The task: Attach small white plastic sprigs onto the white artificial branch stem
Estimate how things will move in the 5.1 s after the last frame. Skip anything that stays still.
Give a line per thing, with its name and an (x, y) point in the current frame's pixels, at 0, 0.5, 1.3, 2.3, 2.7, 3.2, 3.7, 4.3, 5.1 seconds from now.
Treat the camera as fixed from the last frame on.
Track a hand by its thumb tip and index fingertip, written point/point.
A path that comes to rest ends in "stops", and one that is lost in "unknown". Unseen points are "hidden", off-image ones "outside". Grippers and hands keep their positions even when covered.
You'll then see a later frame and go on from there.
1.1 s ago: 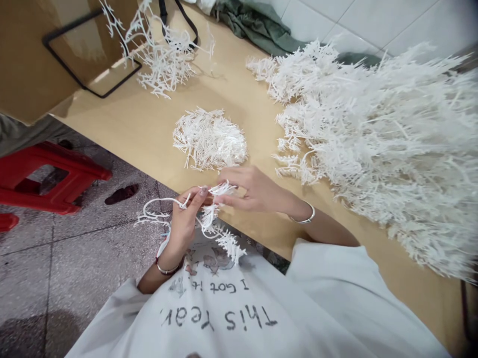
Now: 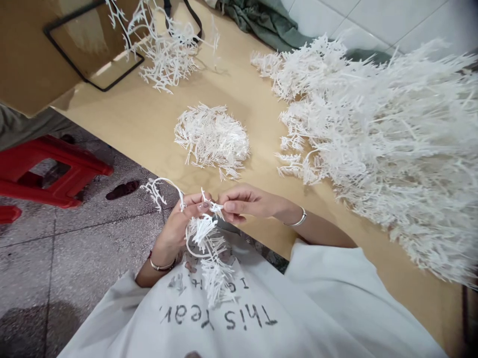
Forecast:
white plastic branch stem: (193, 221) (205, 232) (198, 214) (196, 218) (195, 218) (193, 216) (189, 218) (185, 213) (187, 219)
small white plastic sprig: (217, 209) (223, 208) (238, 138) hidden hidden hidden hidden hidden hidden
left hand: (210, 205)/(207, 212) (223, 201)/(205, 216) (226, 207)/(221, 212) (216, 209)/(212, 227) (219, 200)/(208, 222) (218, 202)/(205, 225) (209, 200)/(201, 220) (208, 196)/(202, 218) (199, 195)/(182, 218)
right hand: (225, 206)/(233, 218) (224, 203)/(241, 217) (242, 142)/(238, 141) (224, 215)/(231, 220) (218, 209)/(242, 211) (218, 207)/(231, 220) (217, 210)/(214, 208) (213, 207)/(218, 213) (229, 201)/(231, 213)

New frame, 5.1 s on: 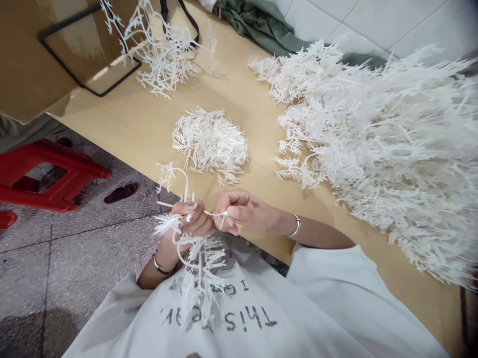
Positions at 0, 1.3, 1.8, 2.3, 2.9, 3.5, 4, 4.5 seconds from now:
white plastic branch stem: (185, 229) (182, 226) (197, 240) (187, 228) (177, 214) (177, 216) (184, 219) (200, 232)
small white plastic sprig: (220, 216) (211, 213) (219, 230) (220, 226) (229, 161) hidden hidden hidden
left hand: (198, 205)/(180, 227) (206, 213)/(196, 232) unknown
right hand: (228, 210)/(230, 222) (214, 215)/(233, 229) (223, 228)/(245, 230) (223, 225)/(240, 235) (229, 168)/(234, 179) (225, 167)/(236, 154) (212, 204)/(219, 220) (217, 214)/(225, 230)

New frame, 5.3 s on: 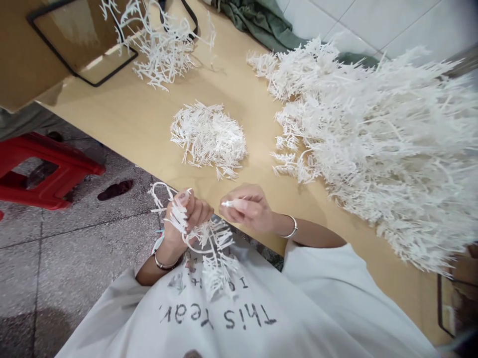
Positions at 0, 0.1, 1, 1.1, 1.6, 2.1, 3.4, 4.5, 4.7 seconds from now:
white plastic branch stem: (190, 231) (190, 227) (179, 216) (177, 215) (181, 213) (181, 218) (182, 202) (187, 222) (188, 217)
small white plastic sprig: (228, 204) (223, 208) (211, 196) (212, 201) (211, 209) (223, 175) hidden hidden hidden
small white plastic sprig: hidden hidden hidden hidden hidden hidden (212, 192) (266, 176) (264, 163)
left hand: (190, 194)/(184, 220) (195, 195)/(191, 220) (206, 197)/(207, 201) (205, 199)/(207, 204) (212, 214)/(209, 218) (195, 206)/(188, 221) (210, 194)/(206, 202) (183, 195)/(186, 216) unknown
right hand: (231, 204)/(245, 222) (227, 206)/(238, 222) (211, 203)/(221, 209) (216, 200)/(225, 214) (215, 213)/(236, 220) (228, 181)/(241, 194) (212, 202)/(214, 204) (262, 169)/(270, 190) (276, 150)/(275, 175)

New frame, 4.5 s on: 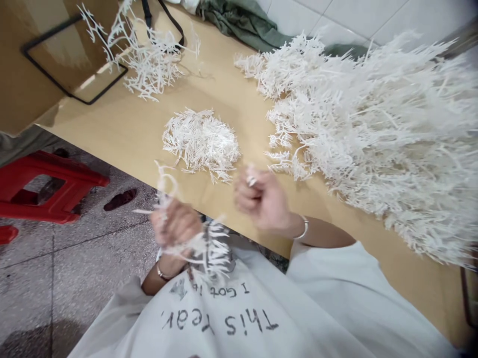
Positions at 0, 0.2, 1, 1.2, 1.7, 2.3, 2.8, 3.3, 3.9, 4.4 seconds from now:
white plastic branch stem: (181, 231) (181, 225) (184, 205) (185, 207) (190, 223) (187, 211) (193, 207) (187, 219) (184, 228) (188, 220)
small white plastic sprig: (251, 180) (247, 168) hidden hidden hidden hidden hidden hidden hidden hidden
small white plastic sprig: hidden hidden hidden (210, 201) (248, 185) (225, 144) hidden hidden hidden hidden
right hand: (244, 174)/(257, 193) (255, 155)/(260, 179) (213, 190)/(218, 187) (211, 206)/(221, 214) (241, 185)/(259, 201) (232, 148)/(220, 144) (212, 208)/(221, 200) (202, 226)/(213, 216) (209, 225)/(211, 225) (214, 209)/(211, 206)

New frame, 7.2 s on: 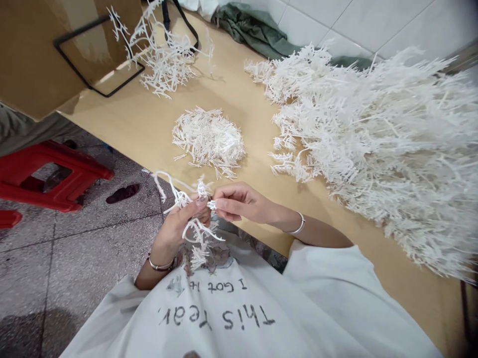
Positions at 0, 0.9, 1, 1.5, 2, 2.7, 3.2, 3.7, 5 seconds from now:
white plastic branch stem: (190, 214) (189, 211) (192, 213) (194, 208) (185, 206) (184, 203) (196, 221) (193, 226) (186, 202)
small white plastic sprig: (212, 205) (233, 144) hidden hidden hidden hidden hidden hidden hidden
small white plastic sprig: hidden hidden hidden (217, 195) (211, 188) (208, 189) (216, 210) (243, 214) hidden
left hand: (209, 199)/(198, 214) (200, 206)/(192, 229) (196, 207)/(189, 230) (215, 200)/(214, 225) (210, 197)/(208, 215) (210, 193)/(206, 210) (210, 211)/(192, 228) (184, 216)/(188, 233) (188, 180)/(210, 175)
right hand: (215, 203)/(226, 215) (225, 154)/(236, 141) (222, 167)/(225, 150) (214, 205)/(218, 200) (211, 196)/(217, 200) (212, 193)/(225, 204) (219, 208)/(238, 220) (233, 211)/(256, 218) (211, 201)/(219, 186)

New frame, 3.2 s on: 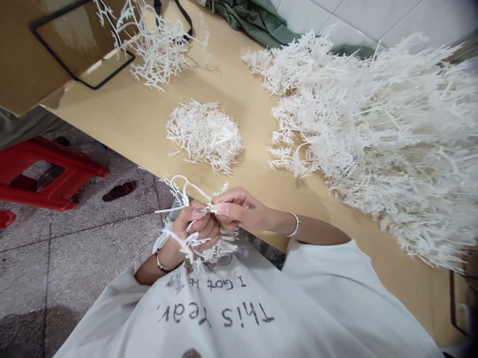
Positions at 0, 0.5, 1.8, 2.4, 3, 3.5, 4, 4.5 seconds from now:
white plastic branch stem: (190, 221) (188, 226) (181, 201) (178, 211) (170, 224) (168, 221) (169, 222) (186, 227)
small white plastic sprig: (211, 209) (240, 213) hidden hidden hidden hidden hidden hidden
left hand: (206, 211)/(187, 227) (178, 217)/(184, 232) (182, 178)/(205, 173) (173, 189)/(203, 173) (218, 230)/(207, 221) (200, 197)/(195, 216) (202, 200)/(198, 215) (204, 225)/(191, 241)
right hand: (215, 207)/(235, 219) (229, 210)/(253, 217) (207, 199)/(215, 184) (206, 213)/(218, 212) (214, 213)/(219, 216) (203, 244)/(213, 230) (202, 208)/(218, 210) (210, 222)/(232, 230)

